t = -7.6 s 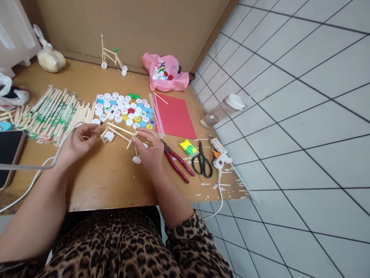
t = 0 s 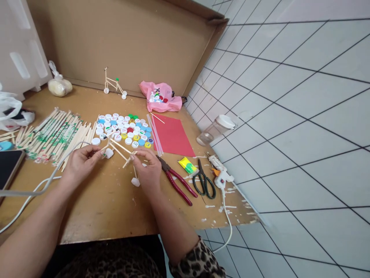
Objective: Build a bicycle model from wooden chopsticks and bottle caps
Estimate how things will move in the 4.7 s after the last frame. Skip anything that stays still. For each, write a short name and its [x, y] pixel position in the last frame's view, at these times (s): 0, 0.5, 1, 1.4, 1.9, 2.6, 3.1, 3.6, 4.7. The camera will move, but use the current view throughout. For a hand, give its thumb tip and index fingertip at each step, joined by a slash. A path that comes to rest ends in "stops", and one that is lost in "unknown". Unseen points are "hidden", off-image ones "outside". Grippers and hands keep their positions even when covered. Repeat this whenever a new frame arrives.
left hand: [105, 151]/[102, 153] [106, 152]/[104, 154] [109, 153]/[107, 156] [109, 152]/[107, 155] [110, 153]/[108, 155] [111, 153]/[109, 155] [110, 153]/[109, 155] [110, 154]/[109, 157] [107, 154]/[106, 153]

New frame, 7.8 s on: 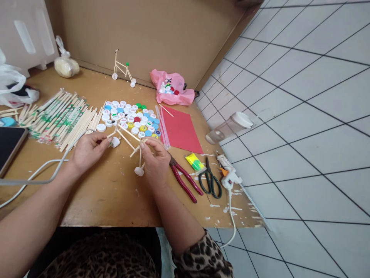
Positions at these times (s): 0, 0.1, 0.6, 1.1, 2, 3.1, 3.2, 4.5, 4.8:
left hand: [112, 138]/[113, 143] [112, 139]/[113, 143] [112, 138]/[113, 142] [112, 138]/[113, 142] [104, 124]/[107, 135] [112, 142]/[110, 132] [109, 141]/[106, 139] [105, 141]/[109, 144] [104, 139]/[107, 142]
right hand: [141, 141]/[140, 143] [140, 141]/[140, 143] [152, 141]/[143, 139] [140, 144]/[139, 144] [140, 144]/[140, 146] [140, 144]/[140, 145] [140, 143]/[140, 145] stops

